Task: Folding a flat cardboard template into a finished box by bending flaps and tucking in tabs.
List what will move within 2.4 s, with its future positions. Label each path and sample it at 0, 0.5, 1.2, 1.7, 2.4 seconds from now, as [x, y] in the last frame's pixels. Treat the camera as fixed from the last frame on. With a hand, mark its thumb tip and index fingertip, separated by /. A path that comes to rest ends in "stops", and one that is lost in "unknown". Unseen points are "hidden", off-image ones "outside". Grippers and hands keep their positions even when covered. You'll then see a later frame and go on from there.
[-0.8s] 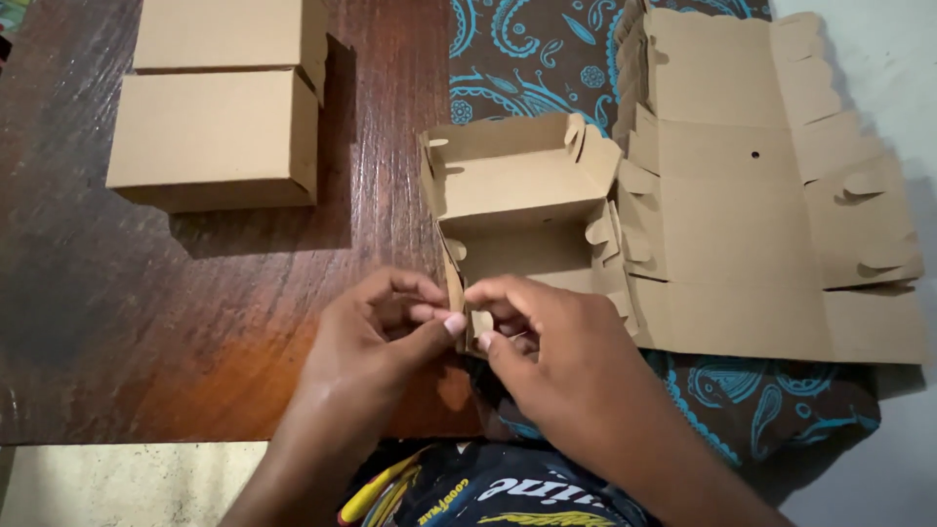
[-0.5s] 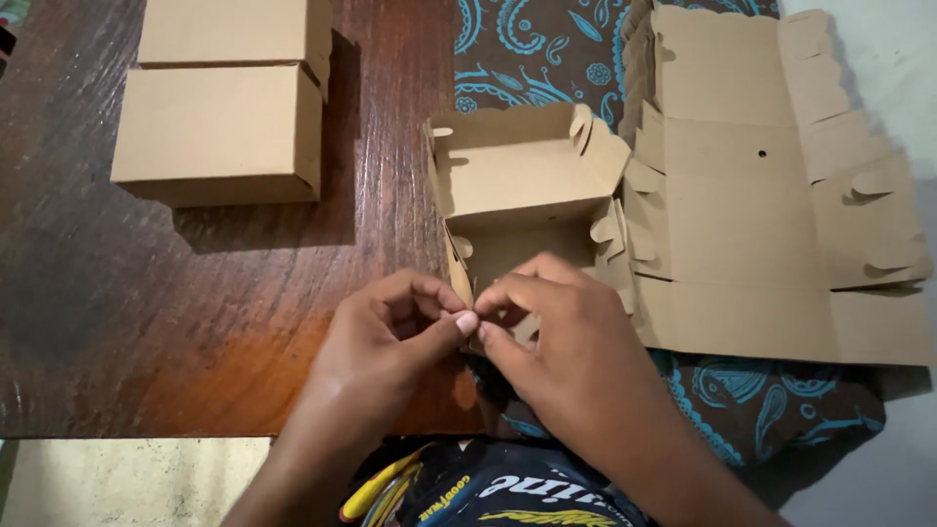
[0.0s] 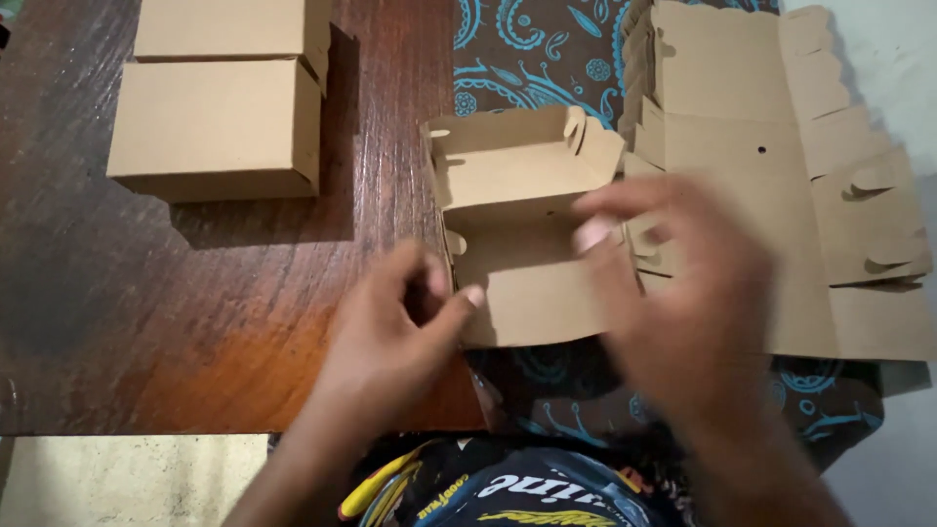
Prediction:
brown cardboard box with scalloped lid: [527, 227] [540, 194] [560, 251] [545, 267] [537, 273]
left hand: [469, 292]/[437, 300] [455, 154]/[448, 171] [432, 261]/[458, 186] [447, 327]/[480, 242] [441, 333]/[473, 261]
right hand: [599, 232]/[581, 222] [641, 142]/[637, 123] [664, 270]/[644, 177] [622, 342]/[617, 280] [614, 348]/[612, 299]

